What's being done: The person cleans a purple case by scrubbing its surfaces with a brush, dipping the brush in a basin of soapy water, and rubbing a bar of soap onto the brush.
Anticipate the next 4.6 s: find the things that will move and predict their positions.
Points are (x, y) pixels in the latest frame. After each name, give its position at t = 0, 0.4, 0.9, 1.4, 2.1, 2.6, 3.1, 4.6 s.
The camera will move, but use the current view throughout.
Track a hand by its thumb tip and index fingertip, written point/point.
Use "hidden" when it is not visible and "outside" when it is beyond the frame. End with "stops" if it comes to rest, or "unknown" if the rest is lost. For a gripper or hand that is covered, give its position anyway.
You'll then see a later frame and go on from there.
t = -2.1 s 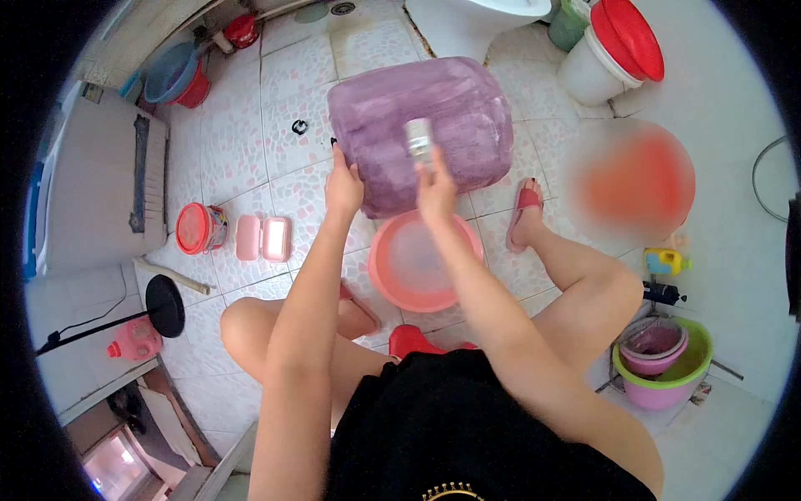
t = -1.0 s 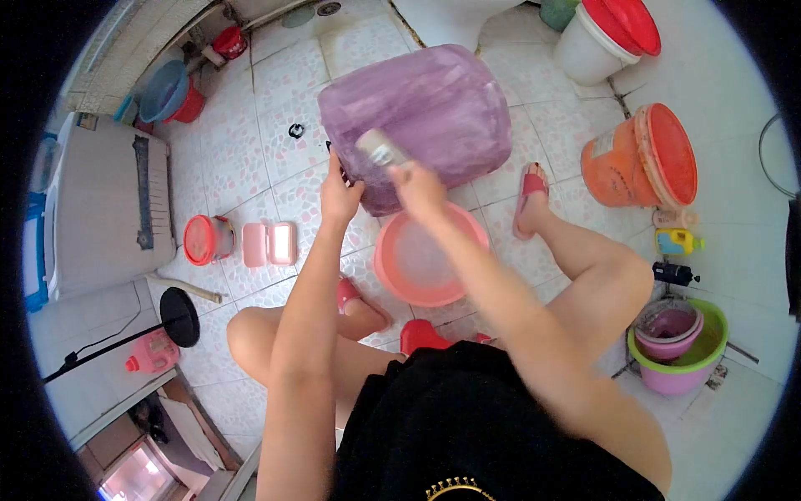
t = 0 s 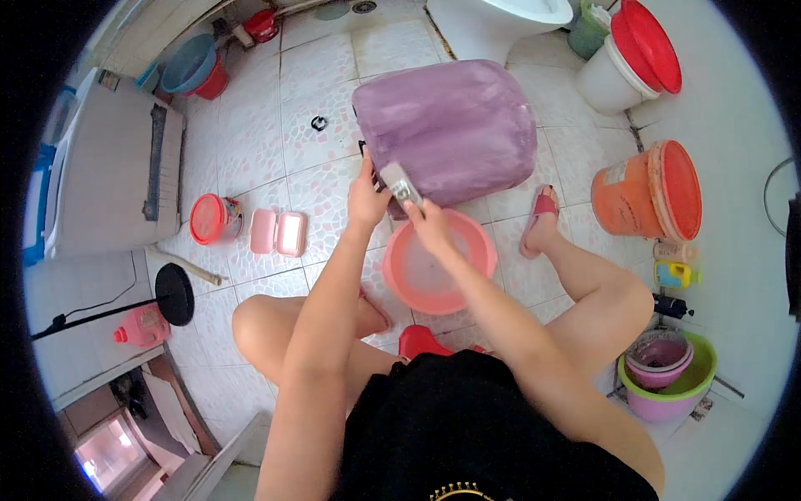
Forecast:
scrubbing brush: (404, 192) (371, 118) (496, 106) (408, 126) (394, 134) (517, 102) (510, 166) (432, 262)
left hand: (389, 188)/(365, 145) (390, 187)/(363, 148) (393, 191)/(364, 153) (393, 193)/(368, 153) (392, 190)/(366, 152) (394, 186)/(371, 147) (363, 184)/(355, 145) (298, 233)/(284, 228)
right hand: (407, 202)/(415, 209) (372, 127)/(385, 142) (491, 107)/(491, 130) (407, 135)/(416, 150) (394, 144)/(401, 160) (513, 107)/(512, 126) (506, 177)/(502, 198) (432, 274)/(442, 268)

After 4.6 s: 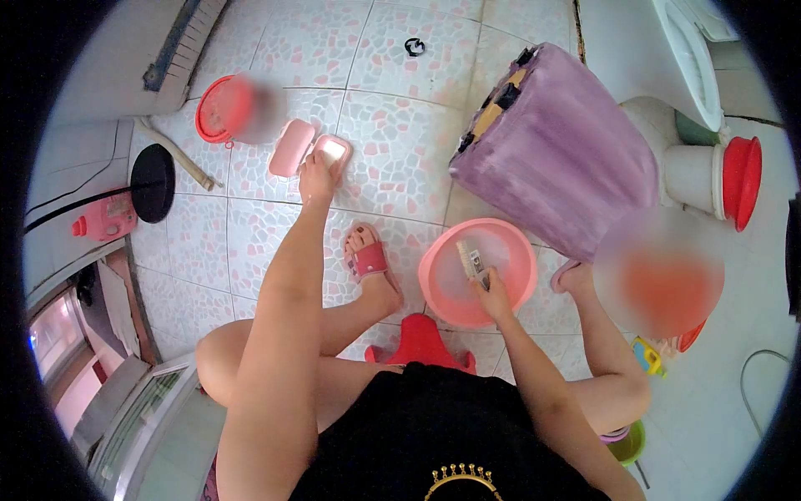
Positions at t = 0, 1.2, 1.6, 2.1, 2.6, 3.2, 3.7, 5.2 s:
scrubbing brush: (477, 266) (369, 151) (411, 188) (577, 249) (552, 345) (593, 257) (560, 316) (666, 227)
white bar of soap: (330, 153) (346, 160) (336, 150) (547, 267) (556, 293) (557, 331) (562, 335) (649, 161)
left hand: (336, 166)/(320, 154) (354, 166)/(337, 160) (347, 157)/(332, 148) (512, 205)/(536, 197) (530, 235)/(549, 237) (552, 245)/(551, 268) (542, 243)/(543, 247) (612, 153)/(603, 119)
right hand: (472, 280)/(483, 276) (361, 164)/(362, 160) (410, 206)/(406, 194) (551, 265)/(562, 237) (544, 360)/(570, 326) (584, 278)/(604, 248) (543, 311)/(532, 317) (654, 222)/(655, 232)

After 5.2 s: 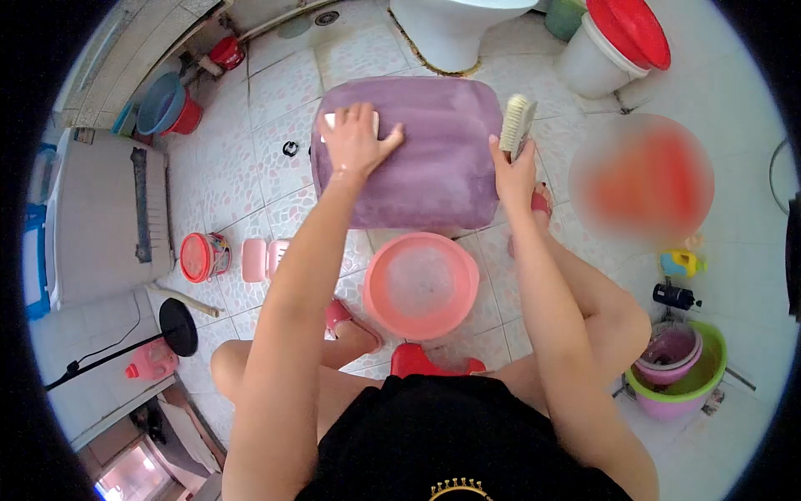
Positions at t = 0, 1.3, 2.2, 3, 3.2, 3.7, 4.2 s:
purple case: (408, 152) (406, 151) (406, 146) (404, 146) (403, 155) (408, 170) (409, 171)
scrubbing brush: (516, 132) (505, 129) (501, 121) (500, 131) (507, 150) (508, 185) (508, 185)
white bar of soap: (352, 125) (353, 120) (353, 120) (353, 120) (353, 120) (354, 186) (389, 178)
left hand: (398, 127)/(371, 113) (438, 222)/(443, 180) (440, 206)/(457, 170) (447, 103)/(432, 85) (450, 141)/(446, 117) (371, 200)/(358, 154) (414, 192)/(398, 153)
right hand: (492, 139)/(514, 145) (483, 133)/(499, 139) (481, 125)/(494, 129) (480, 135)/(494, 142) (483, 155)/(497, 153) (484, 191)/(497, 186) (485, 190)/(496, 189)

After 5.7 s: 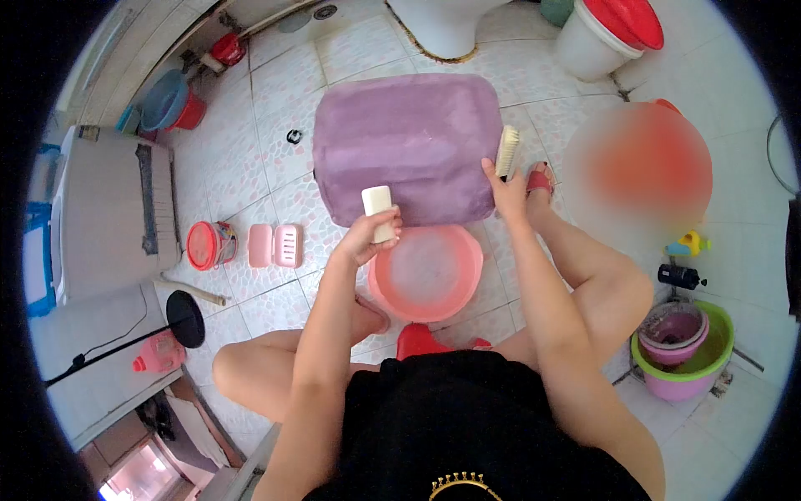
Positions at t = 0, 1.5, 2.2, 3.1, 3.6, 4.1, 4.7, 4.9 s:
scrubbing brush: (507, 157) (417, 200) (429, 237) (315, 232) (327, 244) (344, 246) (462, 205) (497, 179)
white bar of soap: (379, 213) (385, 232) (355, 235) (286, 254) (285, 246) (290, 241) stops
left hand: (396, 210)/(397, 213) (374, 235)/(368, 223) (343, 215)/(363, 200) (293, 239)/(296, 239) (292, 235)/(293, 235) (308, 232)/(305, 240) (388, 111)/(365, 90) (487, 109)/(470, 78)
right hand: (485, 162)/(497, 166) (444, 198)/(446, 191) (403, 241)/(406, 259) (304, 261)/(311, 265) (317, 269)/(328, 274) (336, 275)/(345, 267) (444, 232)/(457, 223) (480, 200)/(497, 194)

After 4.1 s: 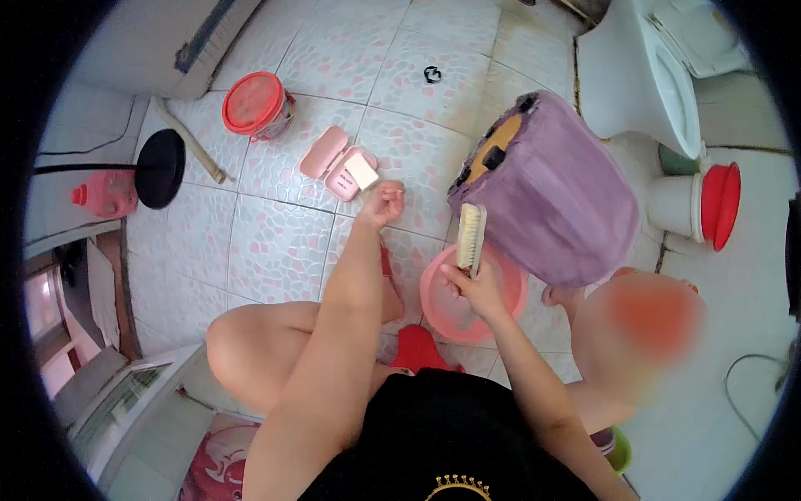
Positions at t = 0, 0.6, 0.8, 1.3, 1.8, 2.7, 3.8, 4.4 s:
purple case: (547, 188) (547, 188) (548, 186) (561, 188) (581, 187) (581, 187) (575, 203) (570, 211)
scrubbing brush: (471, 245) (585, 287) (607, 281) (612, 258) (592, 278) (553, 282) (595, 211) (563, 187)
left hand: (393, 180)/(387, 186) (588, 170)/(584, 134) (631, 228)/(638, 197) (561, 158)/(566, 126) (513, 252)/(534, 234) (564, 228)/(563, 241) (552, 180)/(560, 163) (533, 197)/(544, 184)
right hand: (443, 268)/(451, 263) (565, 299)/(570, 296) (592, 290)/(597, 290) (597, 258)/(605, 264) (584, 270)/(575, 272) (542, 283)/(538, 277) (590, 228)/(607, 208) (561, 203)/(575, 186)

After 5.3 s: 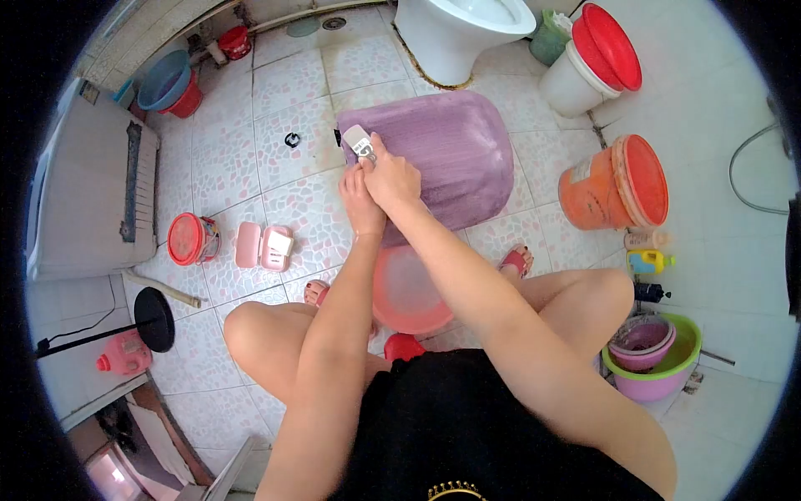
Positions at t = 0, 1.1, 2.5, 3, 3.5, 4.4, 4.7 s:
purple case: (428, 163) (429, 163) (416, 160) (406, 160) (406, 158) (410, 150) (411, 154)
scrubbing brush: (364, 149) (366, 149) (358, 198) (341, 119) (362, 196) (351, 177) (354, 187)
left hand: (370, 180)/(368, 166) (371, 183)/(371, 170) (345, 190)/(346, 183) (342, 187)/(352, 189) (336, 182)/(348, 178) (328, 169)/(343, 169) (339, 189)/(346, 181)
right hand: (365, 161)/(377, 138) (367, 163)/(380, 138) (365, 216)/(368, 182) (340, 127)/(348, 102) (366, 213)/(373, 180) (357, 195)/(364, 160) (361, 204)/(364, 169)

